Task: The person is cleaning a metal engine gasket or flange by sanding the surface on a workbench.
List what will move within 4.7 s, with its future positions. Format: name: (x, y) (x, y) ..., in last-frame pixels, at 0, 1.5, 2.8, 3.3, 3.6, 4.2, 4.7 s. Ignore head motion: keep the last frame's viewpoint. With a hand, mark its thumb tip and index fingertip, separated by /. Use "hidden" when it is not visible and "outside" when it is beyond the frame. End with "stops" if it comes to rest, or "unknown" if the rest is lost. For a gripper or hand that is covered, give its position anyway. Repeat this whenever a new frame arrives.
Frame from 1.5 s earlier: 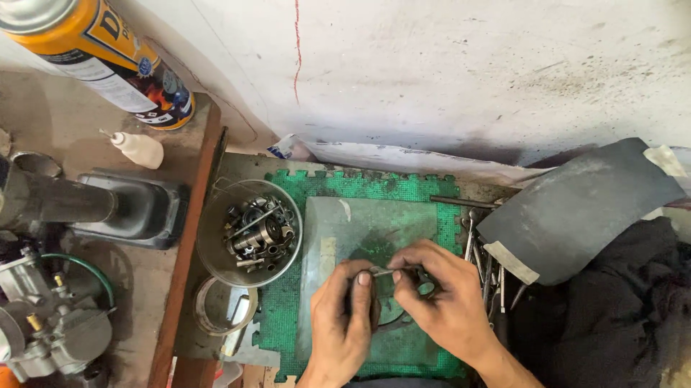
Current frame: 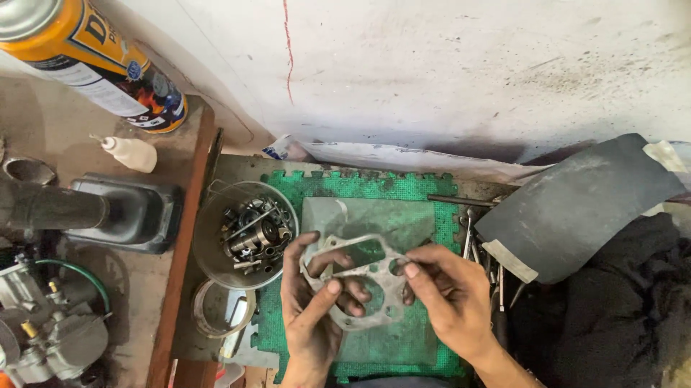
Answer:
metal engine gasket: (360, 280) (354, 285) (348, 286) (333, 276) (337, 272) (377, 260) (382, 266)
left hand: (338, 281)/(326, 240) (357, 285)/(335, 285) (343, 284)/(322, 294) (328, 267)/(309, 273) (331, 265)/(317, 266) (387, 288)/(363, 260) (389, 297)/(377, 273)
right hand: (411, 269)/(407, 263) (383, 286)/(387, 265) (383, 292)/(384, 273) (399, 288)/(394, 268) (417, 286)/(417, 285) (415, 274)/(417, 266) (422, 268)/(423, 260)

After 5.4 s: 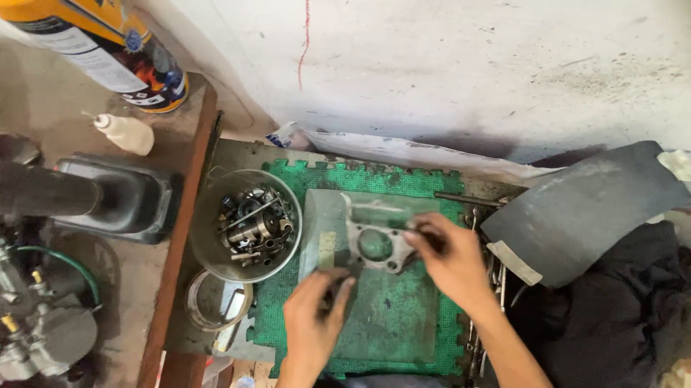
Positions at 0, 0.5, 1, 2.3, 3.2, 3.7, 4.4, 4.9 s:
dark sanding stick: (409, 260) (409, 260) (384, 226) (385, 237) (387, 227) (386, 234) (389, 230) (390, 220)
left hand: (351, 283)/(346, 269) (385, 263)/(374, 212) (385, 263)/(375, 210) (384, 259)/(359, 201) (378, 264)/(361, 199) (380, 253)/(378, 206) (378, 259)/(376, 207) (379, 261)/(377, 209)
right hand: (410, 233)/(413, 222) (405, 252)/(402, 233) (391, 247)/(387, 231) (393, 265)/(385, 242) (394, 266)/(386, 245) (393, 263)/(386, 241) stops

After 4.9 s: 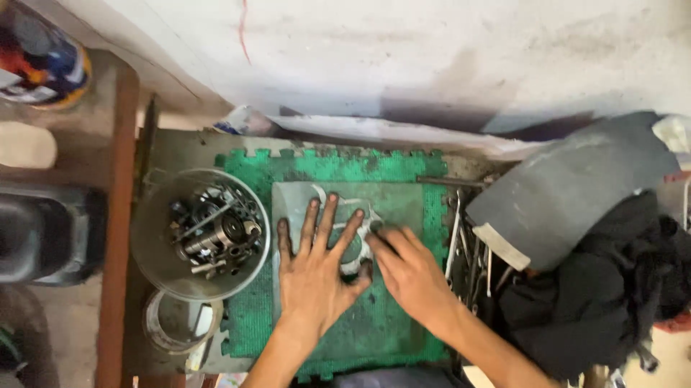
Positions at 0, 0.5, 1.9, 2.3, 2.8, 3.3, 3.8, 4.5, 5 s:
metal engine gasket: (348, 235) (348, 234) (356, 244) (356, 241) (351, 244) (351, 244) (351, 244) (351, 244) (364, 249)
dark sanding stick: (378, 230) (372, 220) (381, 237) (437, 238) (405, 269) (437, 284) (393, 315) (440, 274) (417, 260)
left hand: (365, 268)/(359, 211) (366, 271)/(359, 210) (365, 273)/(348, 208) (369, 272)/(354, 209) (399, 287)/(385, 263) (358, 324)/(353, 324) (397, 338)/(376, 324) (380, 307)/(378, 276) (379, 283)/(351, 213)
right hand: (380, 262)/(370, 239) (379, 254)/(368, 229) (378, 260)/(371, 237) (423, 247)/(419, 229) (407, 272)/(398, 261) (417, 298)/(412, 279) (398, 318)/(390, 296) (425, 278)/(424, 256) (395, 272)/(402, 238)

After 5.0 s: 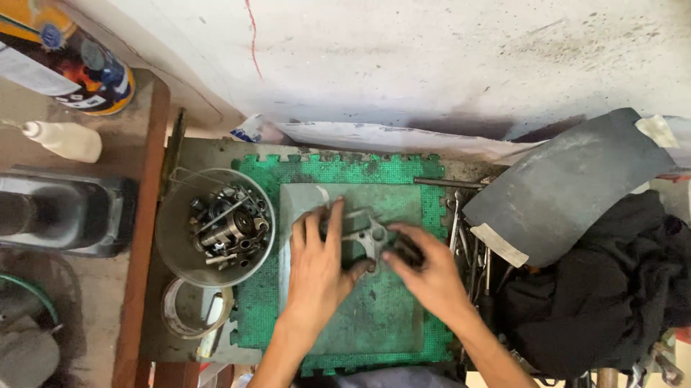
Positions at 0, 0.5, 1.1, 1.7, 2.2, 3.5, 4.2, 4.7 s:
metal engine gasket: (356, 237) (337, 287) (302, 290) (303, 295) (317, 309) (301, 293) (302, 275) (362, 288)
dark sanding stick: (405, 249) (418, 260) (400, 282) (393, 291) (395, 288) (425, 273) (393, 286) (389, 282)
left hand: (368, 268)/(342, 199) (314, 313)/(321, 236) (276, 331)/(301, 240) (288, 340)/(298, 236) (301, 359)/(321, 256) (282, 326)/(300, 232) (287, 280)/(303, 216) (353, 311)/(359, 250)
right hand: (384, 259)/(392, 229) (391, 279)/(399, 250) (368, 291)/(377, 261) (368, 292)/(374, 269) (370, 282)/(379, 270) (407, 272)/(413, 260) (373, 284)/(377, 273) (394, 305)/(392, 281)

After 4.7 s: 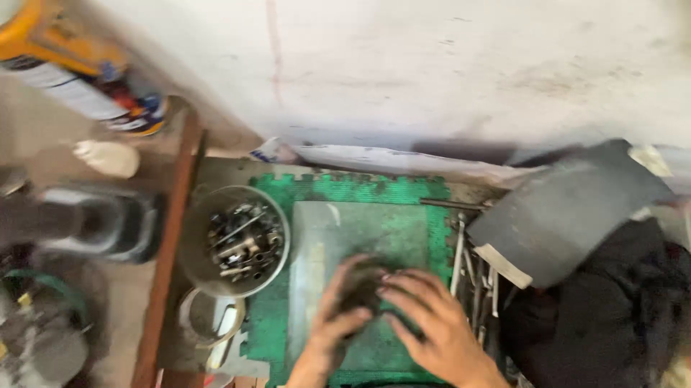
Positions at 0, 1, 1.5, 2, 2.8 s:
metal engine gasket: (365, 293) (372, 306) (363, 321) (355, 330) (379, 326)
left hand: (356, 314)/(362, 258) (354, 320)/(354, 270) (369, 335)/(366, 306) (365, 331)/(366, 310) (382, 335)/(383, 318)
right hand: (395, 310)/(393, 286) (386, 311)/(381, 295) (384, 321)/(380, 306) (389, 313)/(388, 299) (415, 292)/(416, 268)

